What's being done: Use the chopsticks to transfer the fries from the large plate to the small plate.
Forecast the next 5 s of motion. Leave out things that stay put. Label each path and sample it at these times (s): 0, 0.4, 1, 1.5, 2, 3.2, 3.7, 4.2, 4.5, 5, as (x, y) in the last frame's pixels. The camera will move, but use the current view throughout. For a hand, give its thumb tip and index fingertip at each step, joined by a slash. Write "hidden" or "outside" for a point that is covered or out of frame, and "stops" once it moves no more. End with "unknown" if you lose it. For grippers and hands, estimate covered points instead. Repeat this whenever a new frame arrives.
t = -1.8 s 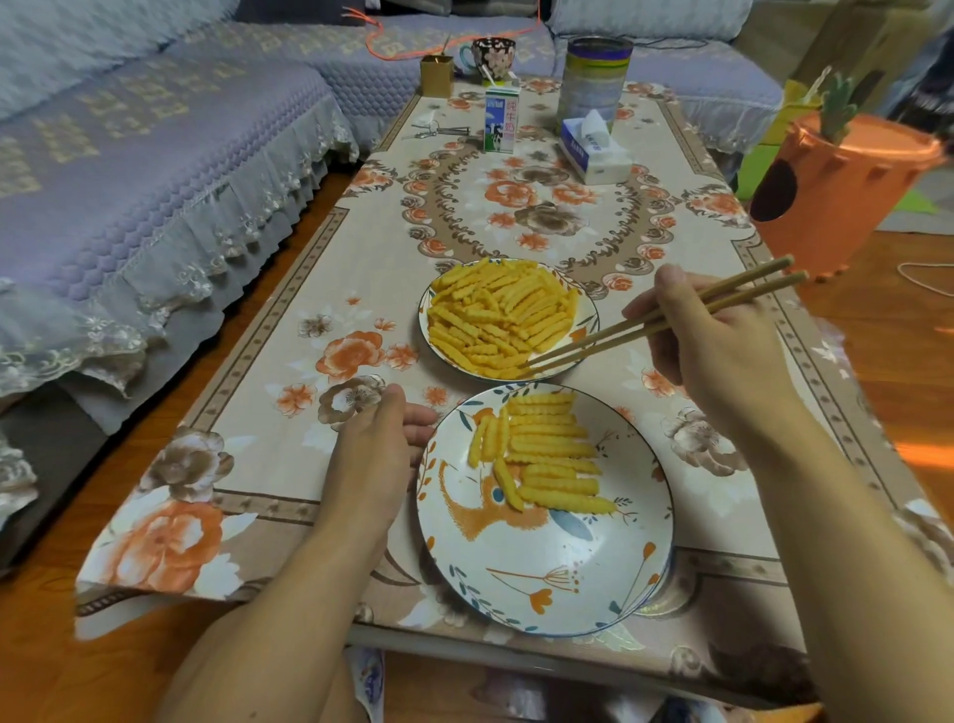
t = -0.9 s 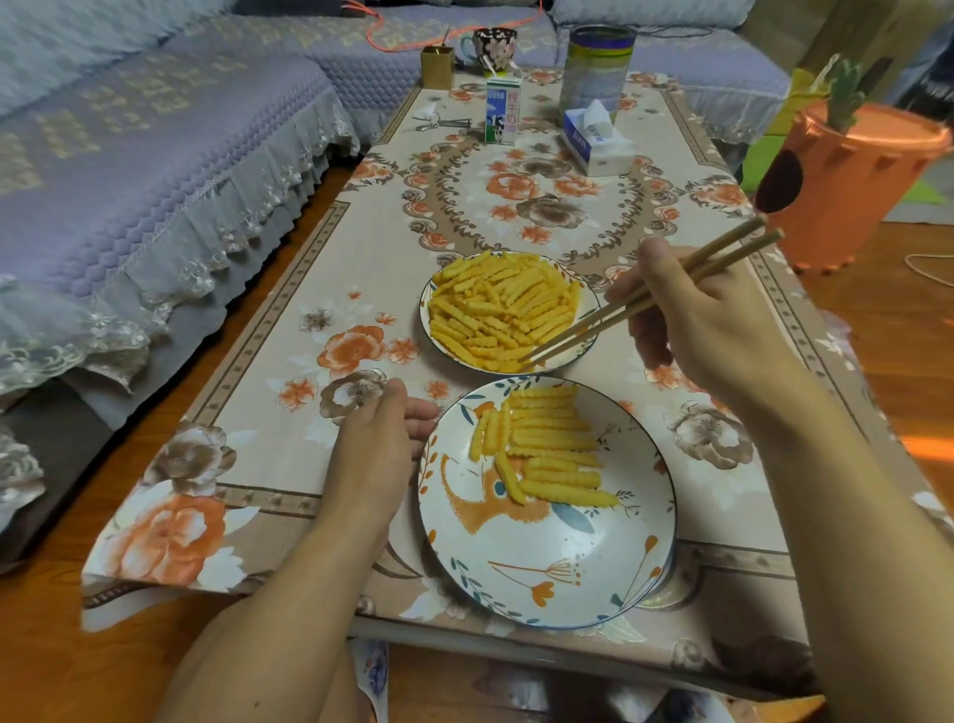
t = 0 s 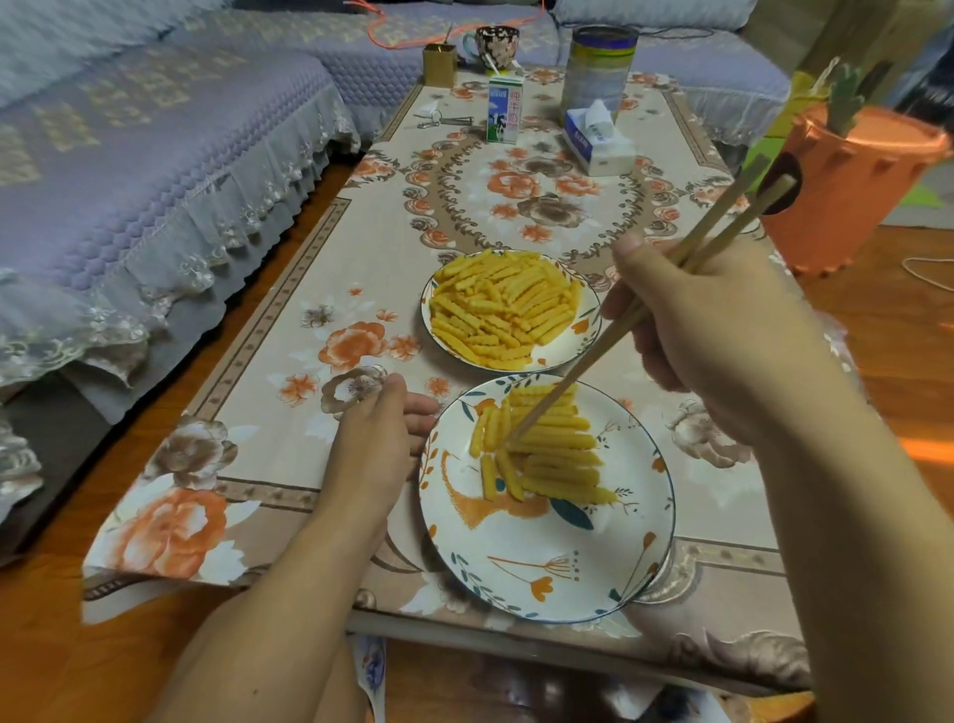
wooden chopsticks: (644, 306) (635, 307) (635, 302) (675, 292) (653, 300) (642, 301) (652, 300) (832, 454) (914, 463) (617, 284)
yellow fry: hidden hidden hidden hidden hidden hidden (515, 362) (623, 447) (612, 466) (612, 466)
left hand: (394, 374)/(442, 412) (395, 374)/(443, 413) (394, 375)/(439, 411) (395, 374)/(440, 410) (395, 374)/(441, 412) (395, 374)/(442, 411) (395, 374)/(440, 411) (404, 383)/(440, 410) (408, 397)/(443, 428) (407, 441)/(415, 437)
right hand: (625, 227)/(606, 315) (626, 254)/(595, 302) (638, 249)/(602, 296) (701, 228)/(643, 288) (660, 240)/(619, 302) (641, 247)/(612, 301) (664, 237)/(621, 301) (887, 375)/(788, 443) outside/(861, 440) (611, 230)/(593, 284)

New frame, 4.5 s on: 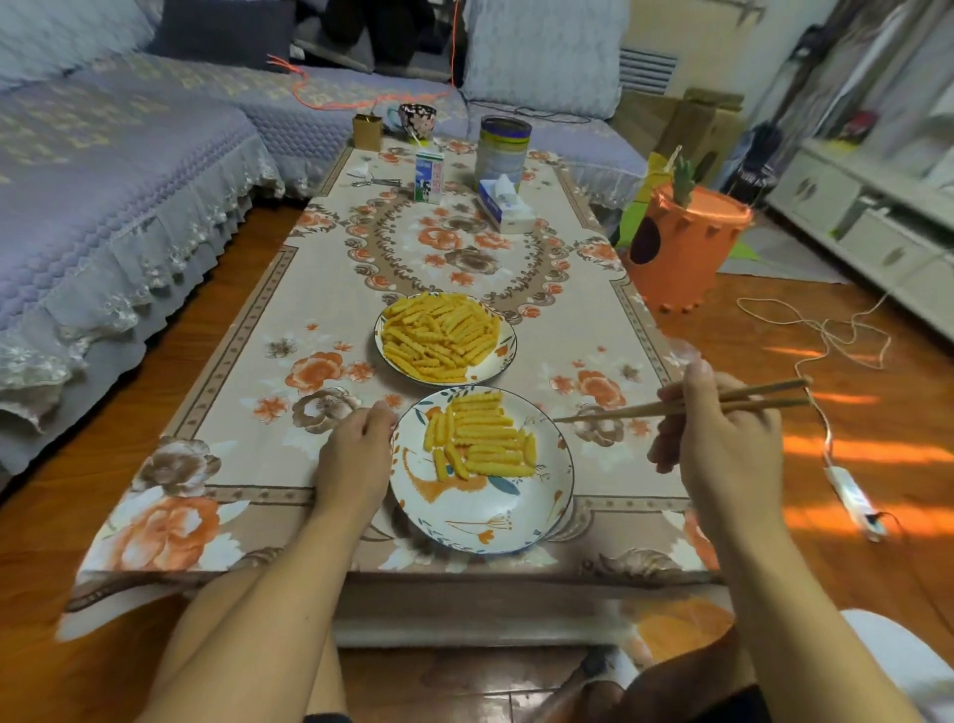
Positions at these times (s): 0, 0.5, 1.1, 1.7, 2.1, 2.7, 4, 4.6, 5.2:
wooden chopsticks: (681, 407) (525, 315) (585, 290) (551, 313) (514, 322) (516, 391) (513, 311) (572, 345) (457, 307)
yellow fry: hidden (457, 353) (473, 363) (426, 462) (426, 462) (426, 462) (426, 462) (426, 462) hidden
yellow fry: hidden hidden hidden hidden (448, 377) (420, 478) (436, 480) stops
yellow fry: hidden hidden hidden hidden hidden hidden (424, 367) (420, 469) (420, 469)
left hand: (381, 400)/(404, 427) (374, 442)/(378, 440) (370, 444)/(374, 437) (364, 476)/(368, 461) stops
right hand: (703, 359)/(659, 399) (519, 281)/(510, 316) (605, 233)/(572, 286) (554, 271)/(531, 310) (510, 286)/(501, 323) (530, 345)/(503, 393) (534, 264)/(500, 309) (583, 308)/(551, 340) (450, 273)/(452, 316)

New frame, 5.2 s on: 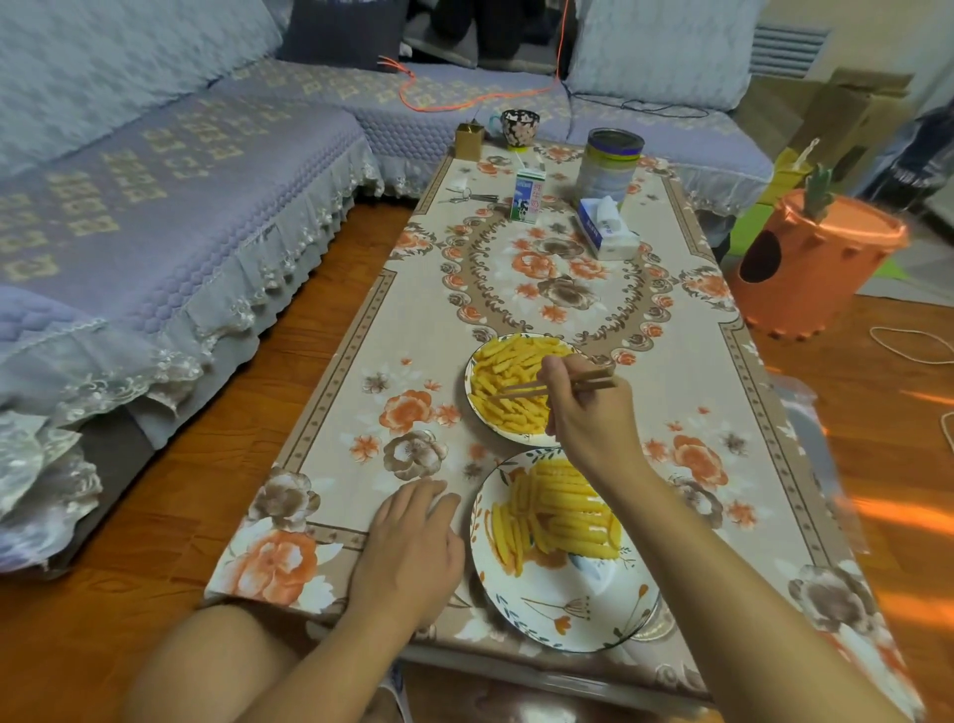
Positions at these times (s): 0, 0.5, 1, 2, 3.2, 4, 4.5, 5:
wooden chopsticks: (555, 386) (677, 416) (781, 525) (660, 416) (651, 396) (627, 521) (686, 543) (697, 540)
yellow fry: hidden (552, 436) (625, 540) stops
yellow fry: hidden hidden hidden (549, 426) (490, 533) stops
yellow fry: hidden hidden hidden hidden (552, 409) (500, 561) (554, 582) (577, 565)
right hand: (552, 353)/(548, 392) (707, 371)/(653, 409) (820, 478)/(762, 515) (682, 374)/(639, 409) (684, 357)/(642, 390) (665, 461)/(619, 513) (696, 474)/(661, 538) (687, 489)/(666, 536)

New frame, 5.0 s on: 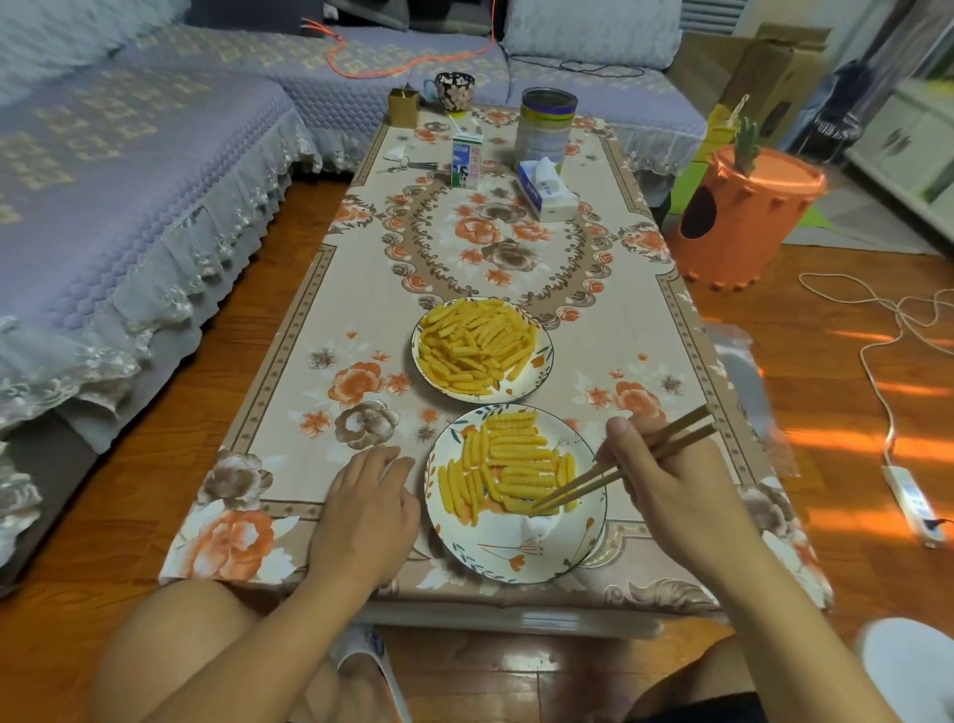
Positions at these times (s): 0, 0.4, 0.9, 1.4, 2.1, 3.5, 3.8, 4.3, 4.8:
wooden chopsticks: (623, 464) (610, 339) (629, 332) (576, 333) (583, 336) (635, 346) (568, 333) (635, 315) (610, 464)
yellow fry: hidden hidden hidden hidden (507, 364) (529, 517) stops
yellow fry: hidden hidden hidden hidden hidden (525, 361) (517, 363) (531, 369) (532, 529)
right hand: (613, 419)/(597, 465) (633, 302)/(600, 337) (663, 303)/(618, 327) (598, 289)/(565, 335) (608, 299)/(575, 335) (653, 307)/(621, 341) (575, 289)/(563, 343) (665, 264)/(621, 311) (582, 431)/(591, 469)

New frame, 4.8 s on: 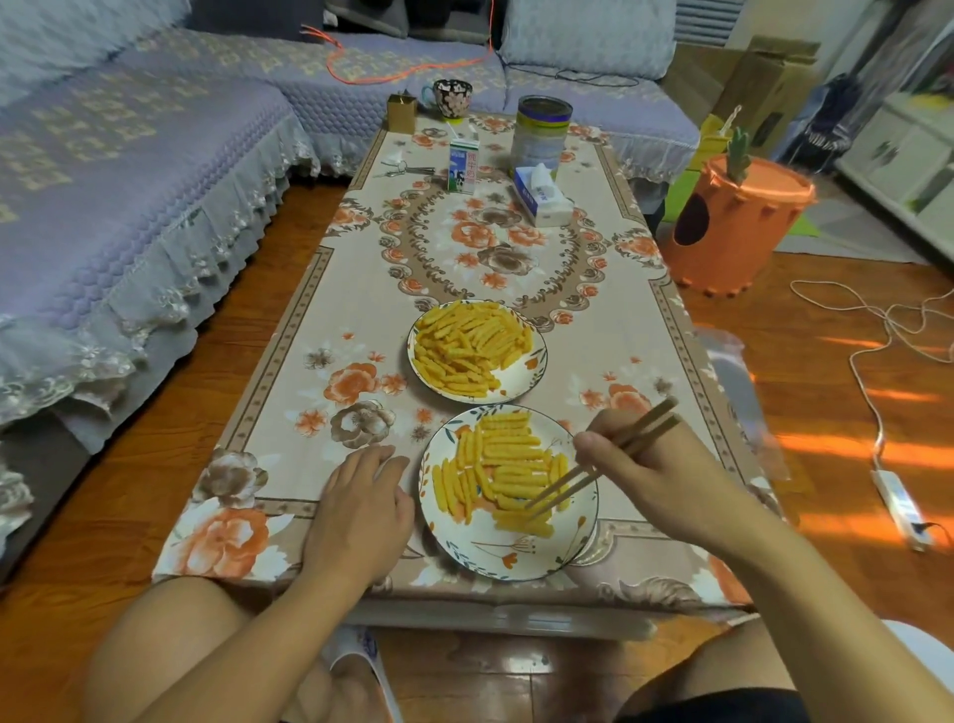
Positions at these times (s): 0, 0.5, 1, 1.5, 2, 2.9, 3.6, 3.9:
wooden chopsticks: (601, 461) (594, 327) (566, 326) (619, 376) (559, 451) (529, 356) (573, 447) (576, 369)
yellow fry: hidden (528, 338) (536, 337) (523, 440) (487, 508) (489, 519) stops
yellow fry: hidden hidden hidden hidden hidden (483, 381) (477, 534) (477, 534)
right hand: (573, 428)/(582, 466) (607, 289)/(588, 323) (567, 296)/(570, 337) (618, 325)/(597, 378) (551, 400)/(545, 450) (526, 324)/(520, 360) (567, 399)/(553, 452) (589, 326)/(559, 365)

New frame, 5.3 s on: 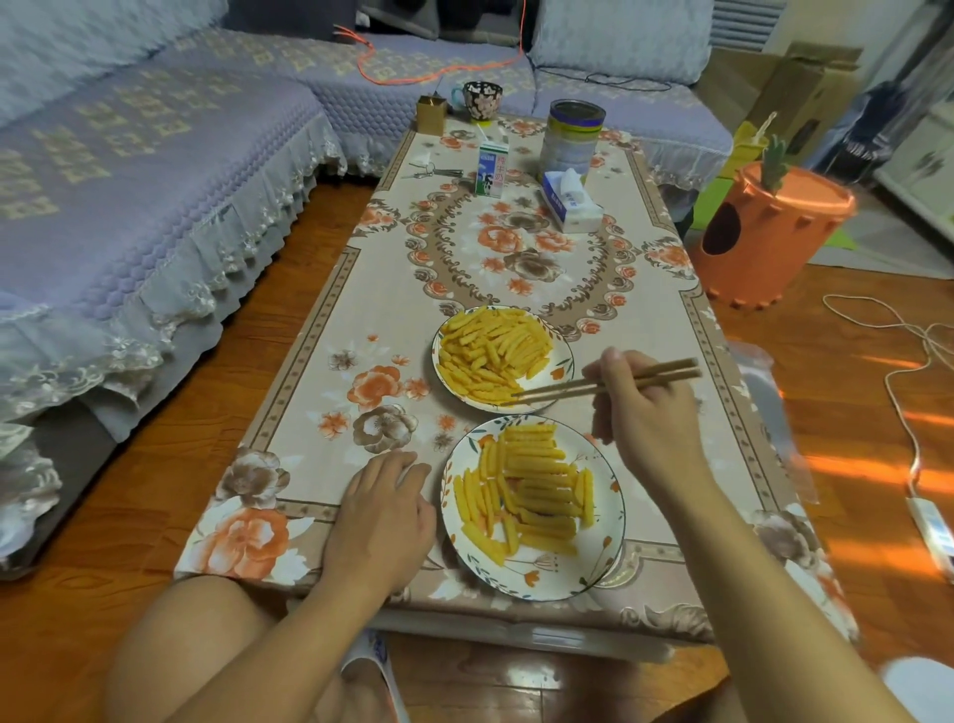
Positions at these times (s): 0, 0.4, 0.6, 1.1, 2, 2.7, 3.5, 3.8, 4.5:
wooden chopsticks: (605, 383) (553, 374) (577, 370) (602, 482) (560, 371) (633, 357) (664, 405) (579, 385) (660, 431)
yellow fry: hidden (505, 390) (506, 392) (498, 535) stops
yellow fry: hidden hidden hidden hidden (495, 396) (520, 406) hidden hidden hidden
right hand: (614, 348)/(584, 378) (548, 344)/(540, 380) (577, 332)/(554, 368) (607, 429)/(582, 485) (559, 336)/(548, 373) (650, 304)/(614, 356) (675, 363)/(642, 397) (583, 353)/(562, 381) (684, 370)/(637, 429)

